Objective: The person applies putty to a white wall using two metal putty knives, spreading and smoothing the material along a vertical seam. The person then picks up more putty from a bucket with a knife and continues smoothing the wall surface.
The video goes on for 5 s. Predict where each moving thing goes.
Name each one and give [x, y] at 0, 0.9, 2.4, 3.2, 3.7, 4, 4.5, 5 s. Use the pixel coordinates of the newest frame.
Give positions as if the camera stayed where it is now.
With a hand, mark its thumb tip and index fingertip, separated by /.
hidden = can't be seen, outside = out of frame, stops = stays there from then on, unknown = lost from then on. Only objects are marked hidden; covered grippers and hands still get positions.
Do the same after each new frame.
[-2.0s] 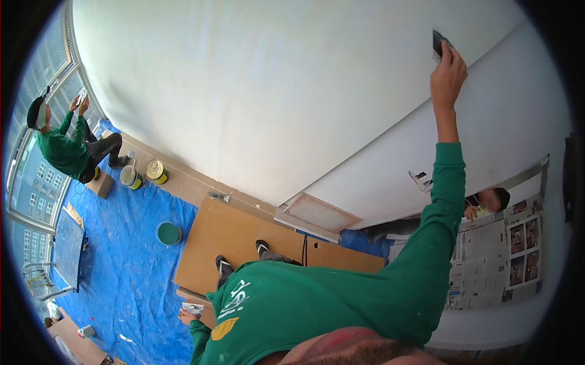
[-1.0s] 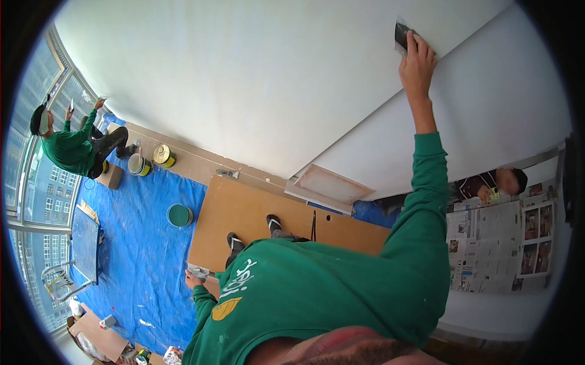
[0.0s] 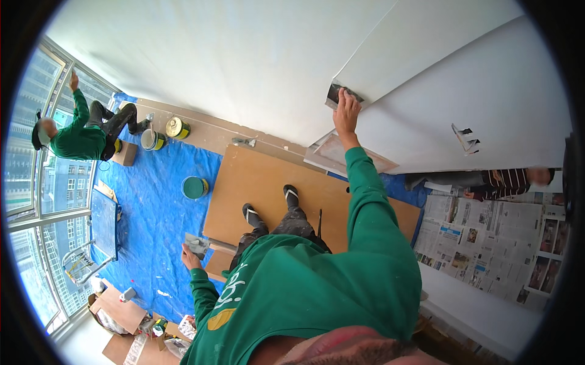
wide metal putty knife: [340, 96] [334, 142] [497, 3] [476, 6] [412, 59] [383, 78] [353, 101] [344, 109]
putty-smeared metal putty knife: [197, 245] [303, 112] [207, 204] [197, 196] [193, 194] [193, 197] [193, 213] [239, 168]
left hand: [182, 243]/[191, 242] [281, 90]/[313, 96] [197, 204]/[202, 207] [186, 197]/[193, 205] [181, 193]/[187, 201] [181, 197]/[186, 207] [180, 212]/[185, 223] [216, 163]/[233, 157]
right hand: [338, 107]/[342, 88] [332, 170]/[331, 142] unknown

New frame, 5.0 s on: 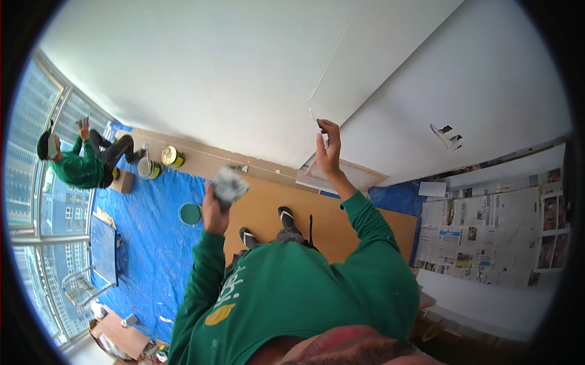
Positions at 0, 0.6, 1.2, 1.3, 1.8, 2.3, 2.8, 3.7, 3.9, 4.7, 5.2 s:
wide metal putty knife: [321, 125] [315, 135] outside outside [368, 83] [335, 128] [405, 18] [379, 34] [363, 58] [313, 122] [263, 199]
putty-smeared metal putty knife: [229, 187] [278, 149] [210, 182] [204, 185] [185, 204] [168, 222] [169, 215] [165, 217] [164, 216] [160, 229] [236, 180]
left hand: [209, 183]/[224, 177] [248, 129]/[277, 128] [185, 177]/[199, 166] [180, 182]/[193, 171] [166, 201]/[177, 194] [152, 223]/[158, 214] [155, 219]/[157, 208] [152, 222]/[155, 212] [150, 219]/[154, 210] [142, 230]/[150, 222] [217, 167]/[240, 169]
right hand: [320, 134]/[318, 122] [321, 146]/[305, 139] outside [444, 0]/outside [372, 90]/[370, 74] [337, 133]/[335, 121] [412, 36]/[413, 9] [382, 50]/[384, 26] [363, 72]/[368, 50] [314, 130]/[314, 116] [265, 219]/[257, 201]

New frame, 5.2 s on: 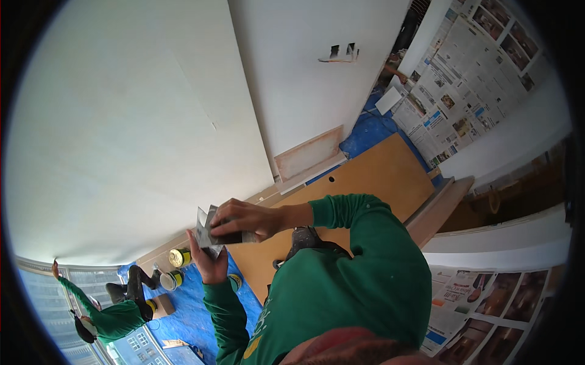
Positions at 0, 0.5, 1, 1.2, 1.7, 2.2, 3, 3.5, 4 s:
wide metal putty knife: [222, 228] [234, 158] [204, 200] [188, 187] [150, 17] [155, 1] [203, 87] [227, 137] [211, 168]
putty-smeared metal putty knife: [207, 232] [184, 212] [177, 211] [165, 202] [169, 272] [172, 291] [159, 280] [165, 292] [176, 262]
left hand: [187, 234]/[202, 222] [183, 233]/[162, 230] [197, 239]/[175, 209] [172, 222]/[163, 205] [166, 277]/[166, 271] [166, 293]/[170, 291] [154, 281]/[159, 283] [156, 290]/[161, 292] [160, 264]/[167, 257]
right hand: [239, 240]/[216, 233] [244, 150]/[228, 146] [209, 175]/[202, 182] [194, 166]/[185, 171] [160, 7]/outside outside [211, 92]/[198, 83] [232, 144]/[221, 133] [218, 175]/[210, 164]

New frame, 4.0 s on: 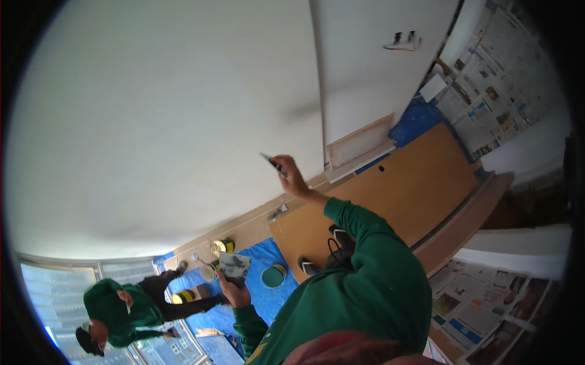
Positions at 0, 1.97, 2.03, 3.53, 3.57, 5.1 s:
wide metal putty knife: [273, 163] [304, 152] [306, 161] [267, 280] [267, 269] outside
putty-smeared metal putty knife: [234, 267] [242, 220] [242, 218] [227, 222] [228, 223] [276, 312]
left hand: [215, 271]/[223, 262] [205, 230]/[233, 206] [203, 230]/[230, 205] [208, 228]/[240, 212] [208, 229]/[239, 211] [262, 305]/[270, 304]
right hand: [281, 171]/[273, 159] [325, 156]/[317, 161] [333, 168]/[327, 174] [300, 275]/[281, 302] [300, 265]/[279, 293] outside

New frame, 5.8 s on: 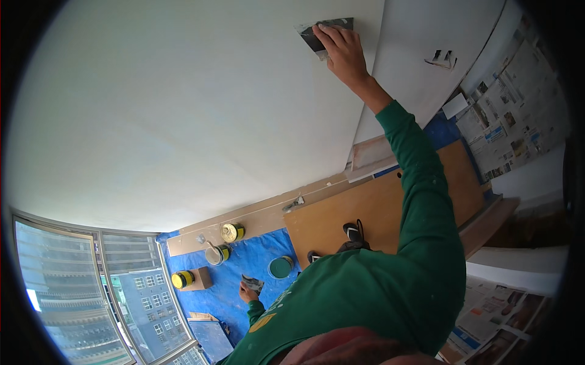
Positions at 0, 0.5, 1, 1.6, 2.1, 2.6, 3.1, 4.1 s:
wide metal putty knife: [323, 36] [329, 102] [329, 137] [316, 222] [363, 171] [327, 197] outside [294, 26]
putty-smeared metal putty knife: [252, 284] [255, 310] [252, 310] [293, 199] [274, 209] [307, 227] [275, 293] [255, 293]
left hand: [240, 280]/[247, 284] [244, 304]/[252, 312] [240, 304]/[245, 309] [279, 198]/[302, 192] [249, 230]/[255, 206] [304, 235]/[302, 216] [260, 293]/[267, 290] [240, 289]/[249, 290]
right hand: [330, 45]/[316, 29] [331, 111]/[323, 96] [330, 144]/[324, 133] [326, 236]/[313, 231] [362, 175]/[352, 160] [340, 171]/[322, 174] outside [307, 37]/[292, 21]

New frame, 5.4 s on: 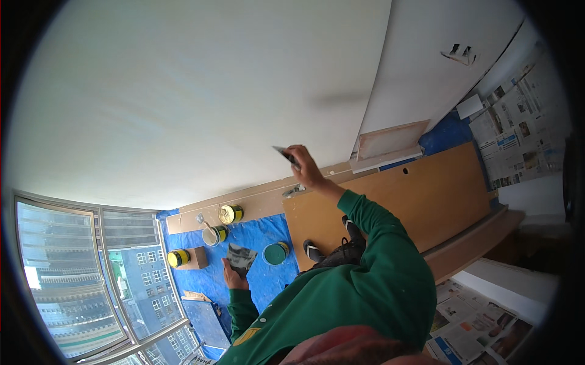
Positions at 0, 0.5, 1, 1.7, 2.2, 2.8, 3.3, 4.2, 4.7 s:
wide metal putty knife: [287, 156] [282, 193] [269, 246] outside outside [295, 9] [317, 71] [269, 185] [272, 176]
putty-smeared metal putty knife: [241, 258] [267, 217] [226, 248] [255, 267] [251, 277] [246, 287] [248, 311] [248, 251] [249, 236]
left hand: [222, 260]/[232, 253] [235, 209]/[257, 196] [238, 286]/[218, 241] [244, 264]/[251, 262] [270, 295]/[279, 299] [233, 282]/[243, 289] [237, 305]/[244, 311] [227, 252]/[239, 243] [221, 235]/[235, 222]
right hand: [295, 165]/[287, 152] [298, 210]/[271, 214] [283, 218]/[270, 226] outside outside [305, 20]/outside [319, 84]/[308, 65] [283, 192]/[266, 182] [284, 186]/[258, 187]

